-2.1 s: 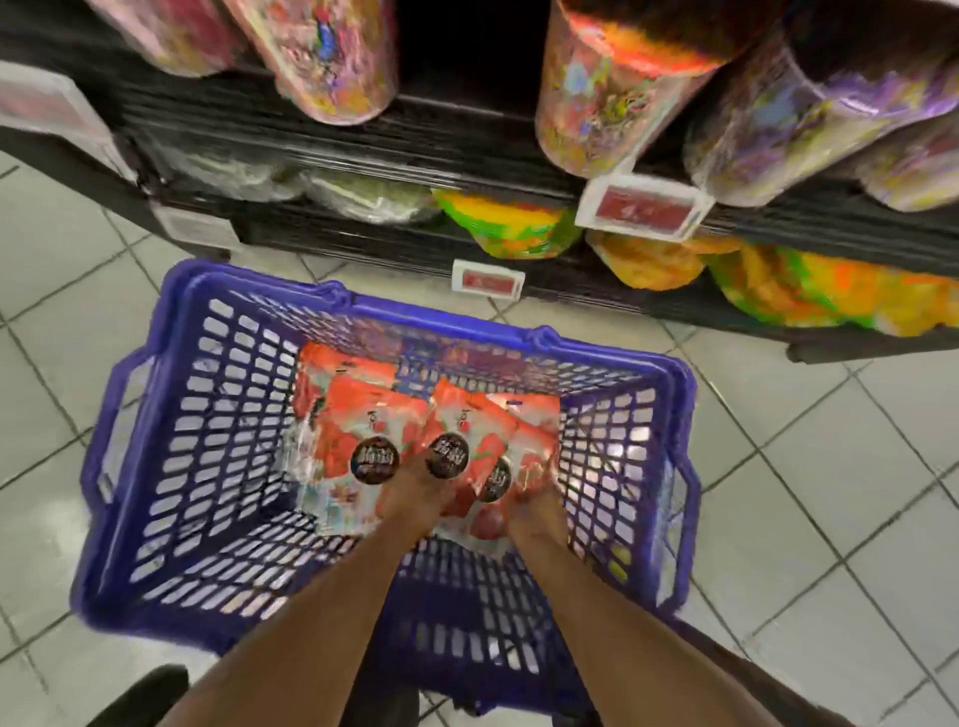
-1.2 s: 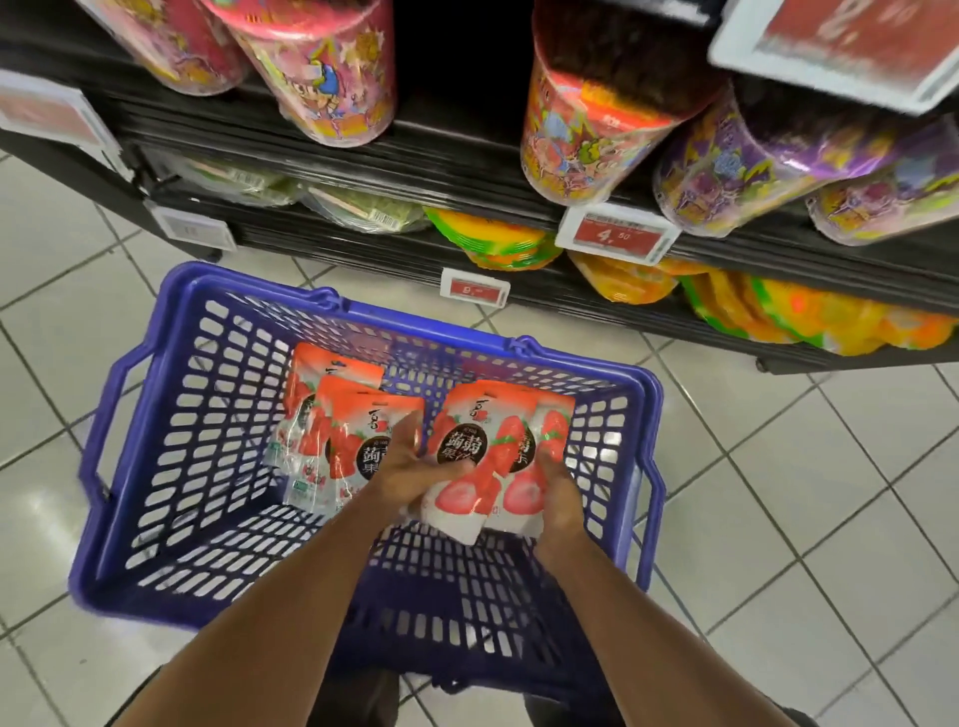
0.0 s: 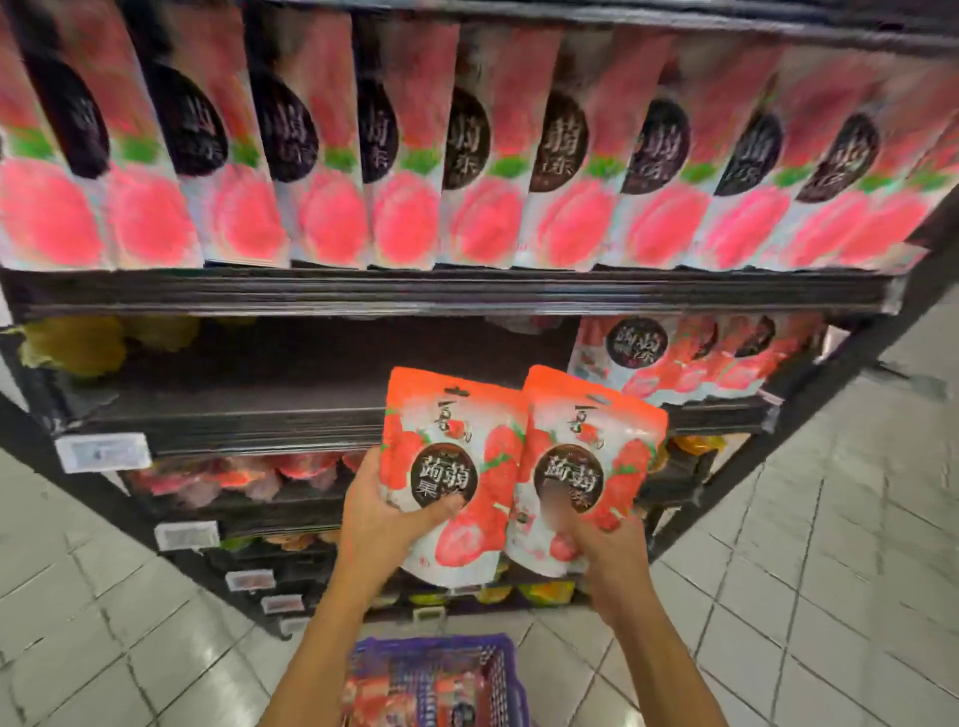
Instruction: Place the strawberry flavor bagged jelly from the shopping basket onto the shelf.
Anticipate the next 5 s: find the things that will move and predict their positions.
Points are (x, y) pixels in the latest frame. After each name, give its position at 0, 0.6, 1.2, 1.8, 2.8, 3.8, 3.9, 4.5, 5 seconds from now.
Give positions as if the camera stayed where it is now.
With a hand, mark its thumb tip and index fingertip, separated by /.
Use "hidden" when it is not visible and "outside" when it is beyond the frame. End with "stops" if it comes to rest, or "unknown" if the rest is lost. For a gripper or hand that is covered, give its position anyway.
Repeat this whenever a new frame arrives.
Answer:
strawberry jelly pouch: (581, 471) (583, 411) (572, 370) (564, 368) (585, 362) stops
strawberry jelly pouch: (450, 477) (497, 431) (503, 417) (515, 425) (543, 398) (543, 358) (542, 358) (500, 359) (500, 359)
left hand: (467, 502)/(418, 449) (492, 460)/(438, 416) (495, 444)/(441, 403) (503, 453)/(450, 419) (499, 397)/(468, 371) (520, 409)/(513, 369) (520, 411)/(516, 373) (426, 538)/(438, 523) (352, 726)/(357, 721)
right hand: (548, 503)/(572, 523) (585, 426)/(597, 413) (565, 372)/(579, 352) (561, 394)/(588, 389) (526, 421)/(536, 391) (546, 400)/(552, 388) (548, 397)/(553, 388) (502, 528)/(509, 524) (463, 710)/(460, 707)

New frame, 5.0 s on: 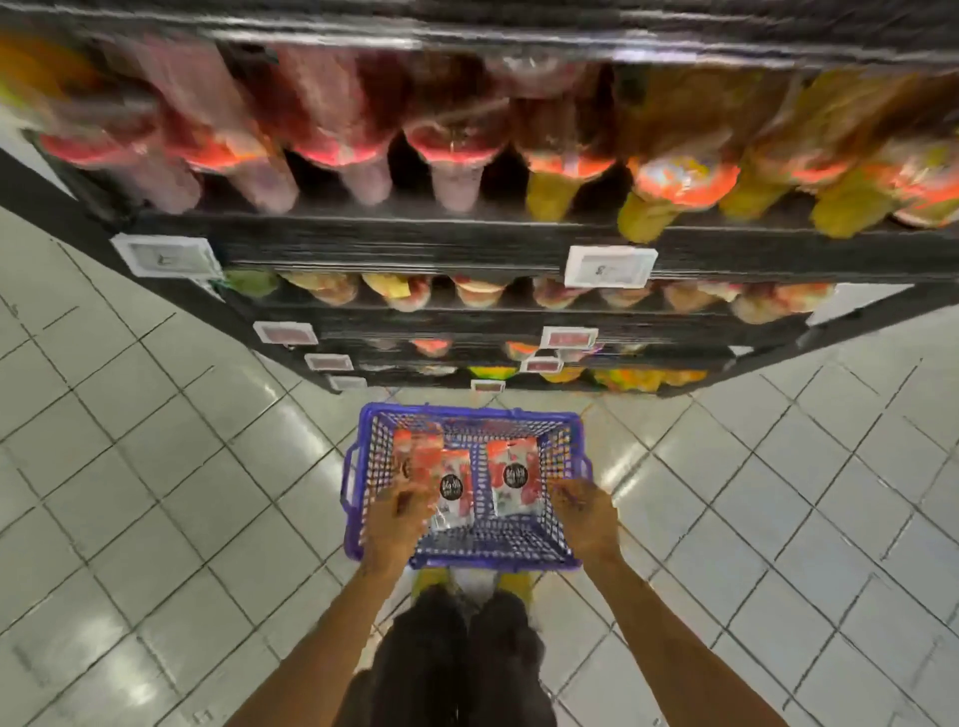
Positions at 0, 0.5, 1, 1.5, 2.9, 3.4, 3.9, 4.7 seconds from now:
strawberry jelly pouch: (514, 477) (514, 477) (509, 479) (539, 462) outside outside outside outside
strawberry jelly pouch: (448, 487) (448, 487) (454, 487) (454, 458) outside outside hidden outside
left hand: (426, 497)/(432, 494) (448, 514)/(441, 505) (463, 494)/(441, 496) (443, 470)/(443, 471) outside outside outside outside
right hand: (555, 495)/(550, 491) (531, 485)/(530, 485) (498, 496)/(518, 493) (523, 491)/(529, 486) outside outside outside outside

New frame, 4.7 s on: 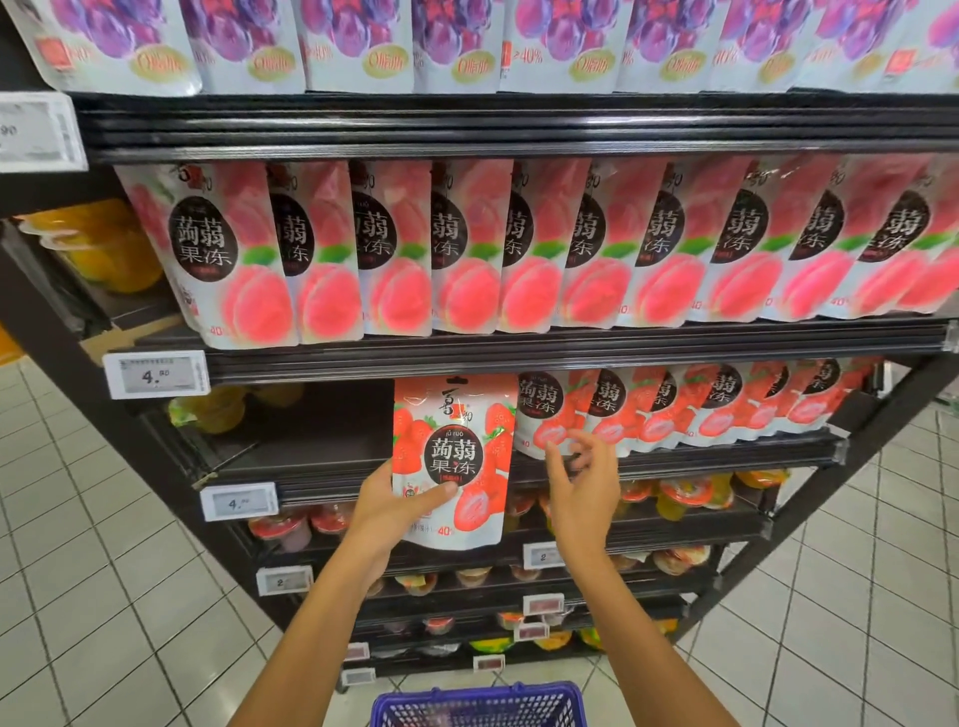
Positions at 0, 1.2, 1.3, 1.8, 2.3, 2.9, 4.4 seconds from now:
strawberry jelly pouch: (451, 459) (468, 417) (470, 415) (439, 409) stops
strawberry jelly pouch: outside outside outside outside outside outside (476, 717)
strawberry jelly pouch: outside outside outside outside outside outside (407, 720)
left hand: (455, 491)/(438, 464) (483, 470)/(471, 419) (483, 471)/(472, 418) (476, 475)/(468, 434) (443, 664)/(452, 652) outside (418, 726)/outside
right hand: (549, 441)/(562, 433) (500, 457)/(513, 439) (502, 457)/(513, 443) (519, 464)/(530, 452) (504, 610)/(510, 633) outside outside

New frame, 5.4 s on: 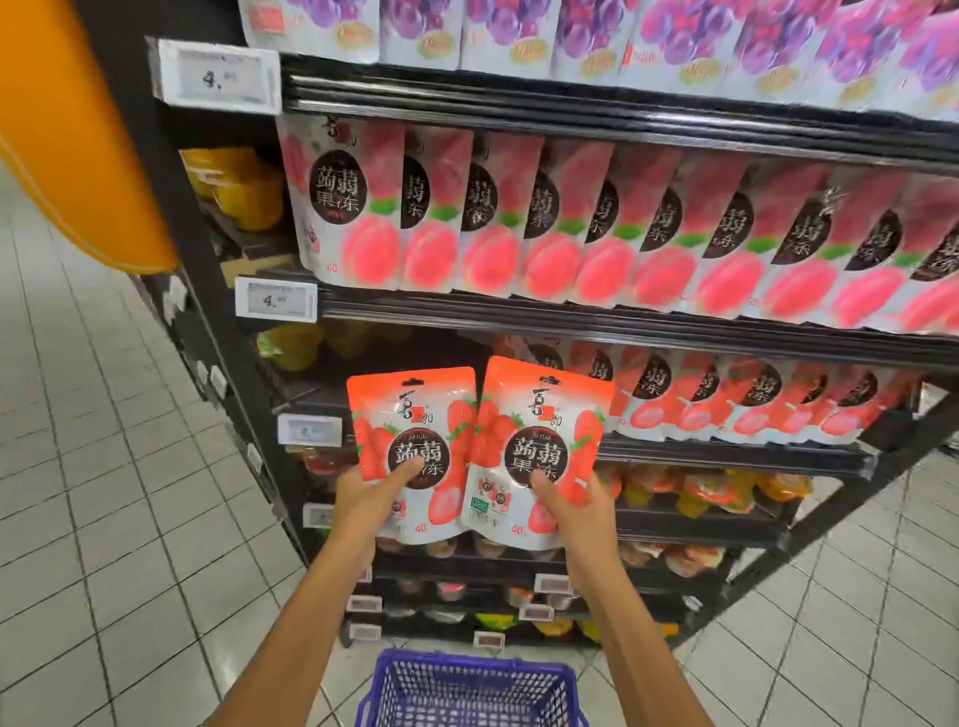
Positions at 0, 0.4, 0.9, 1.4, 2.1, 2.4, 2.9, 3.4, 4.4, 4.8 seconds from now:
strawberry jelly pouch: (535, 454) (526, 441) (494, 420) (483, 395) (490, 384) (493, 387) (495, 383) (496, 381) (505, 379) (505, 379)
strawberry jelly pouch: (415, 456) (413, 423) (369, 409) (384, 410) (395, 407) (396, 404) (394, 406) (400, 402) (427, 388) (435, 375)
left hand: (418, 459)/(405, 457) (418, 427)/(407, 423) (373, 412)/(362, 410) (388, 415)/(377, 409) (397, 408)/(385, 406) (398, 403)/(385, 399) (397, 404)/(386, 398) (400, 396)/(389, 391) (392, 372)/(379, 357) (428, 392)/(428, 362)
right hand: (531, 476)/(543, 487) (523, 457)/(530, 454) (497, 432)/(501, 427) (479, 389)/(483, 396) (480, 390)/(493, 383) (475, 422)/(502, 403) (482, 407)/(520, 393) (488, 418)/(523, 394) (439, 403)/(447, 387) (457, 401)/(474, 379)

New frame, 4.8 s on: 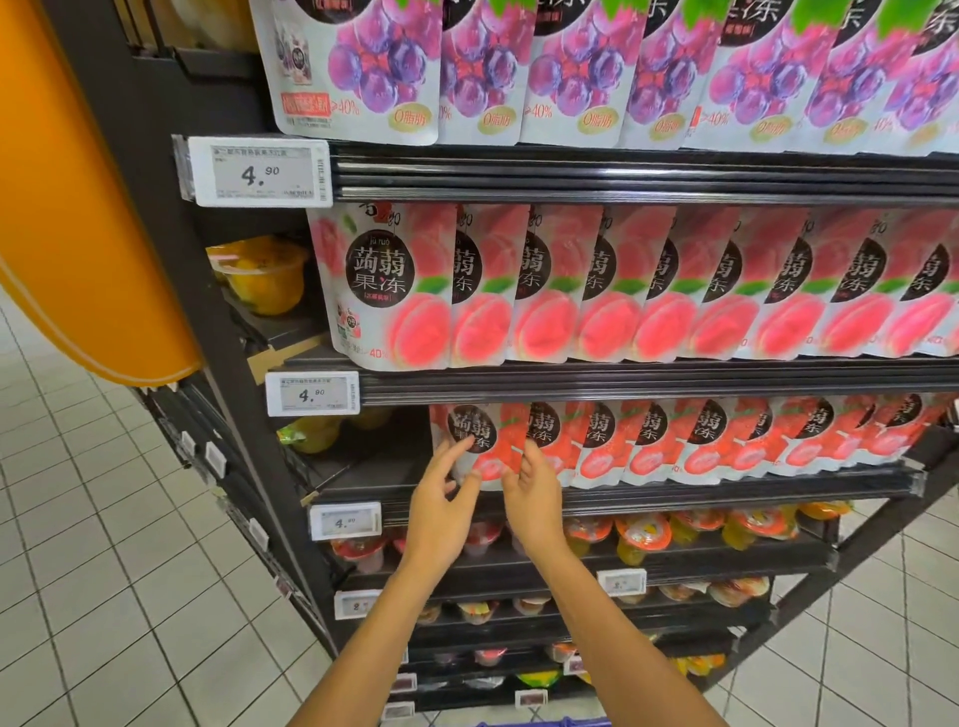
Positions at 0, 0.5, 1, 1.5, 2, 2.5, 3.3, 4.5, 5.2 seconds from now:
left hand: (480, 467)/(473, 432) (489, 476)/(467, 432) (540, 492)/(543, 451) (603, 502)/(599, 457) (632, 503)/(628, 459) (678, 488)/(667, 446) (740, 478)/(733, 442) (830, 475)/(841, 438) (886, 475)/(912, 431)
right hand: (503, 468)/(516, 440) (527, 471)/(528, 469) (579, 466)/(576, 466) (626, 461)/(628, 463) (666, 463)/(670, 464) (691, 452)/(685, 454) (761, 442)/(746, 444) (855, 446)/(847, 448) (887, 447)/(873, 448)

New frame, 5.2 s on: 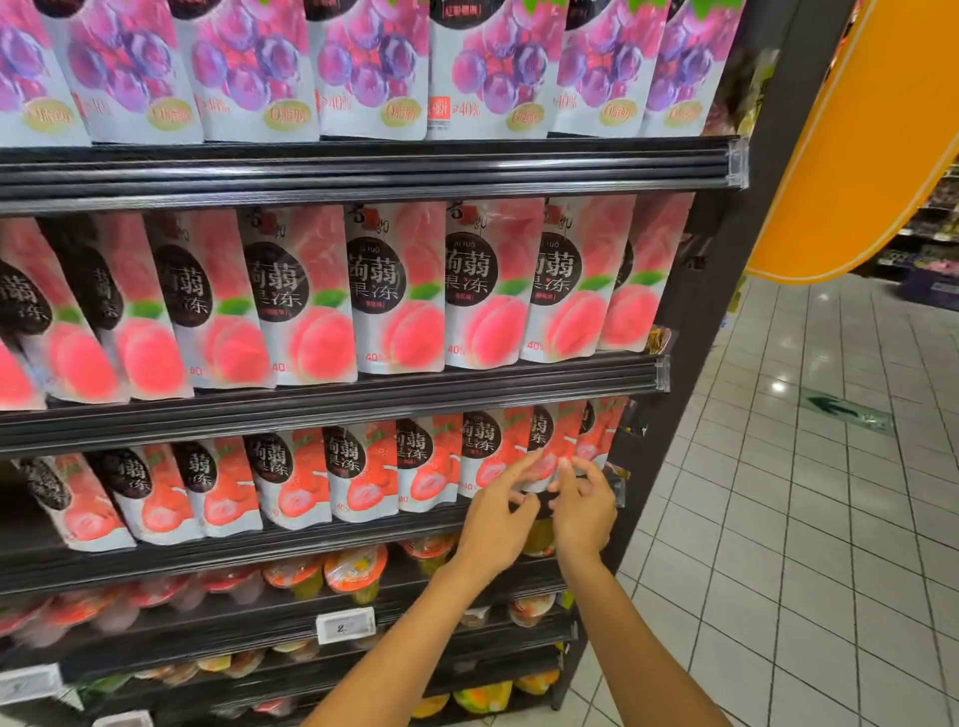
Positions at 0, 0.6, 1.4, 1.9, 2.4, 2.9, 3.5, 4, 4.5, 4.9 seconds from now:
left hand: (534, 495)/(550, 445) (530, 395)/(555, 366) (527, 383)/(546, 335) (468, 380)/(474, 322) (450, 373)/(447, 312) (419, 379)/(415, 311) (323, 387)/(332, 327) (283, 357)/(249, 312) (273, 363)/(260, 364) (294, 365)/(280, 383)
right hand: (569, 458)/(562, 459) (623, 367)/(617, 363) (609, 291)/(608, 304) (511, 292)/(503, 315) (554, 295)/(565, 296) (453, 311)/(447, 321) (368, 322)/(369, 315) (371, 314)/(378, 310) (395, 315)/(417, 302) (342, 328)/(335, 335)

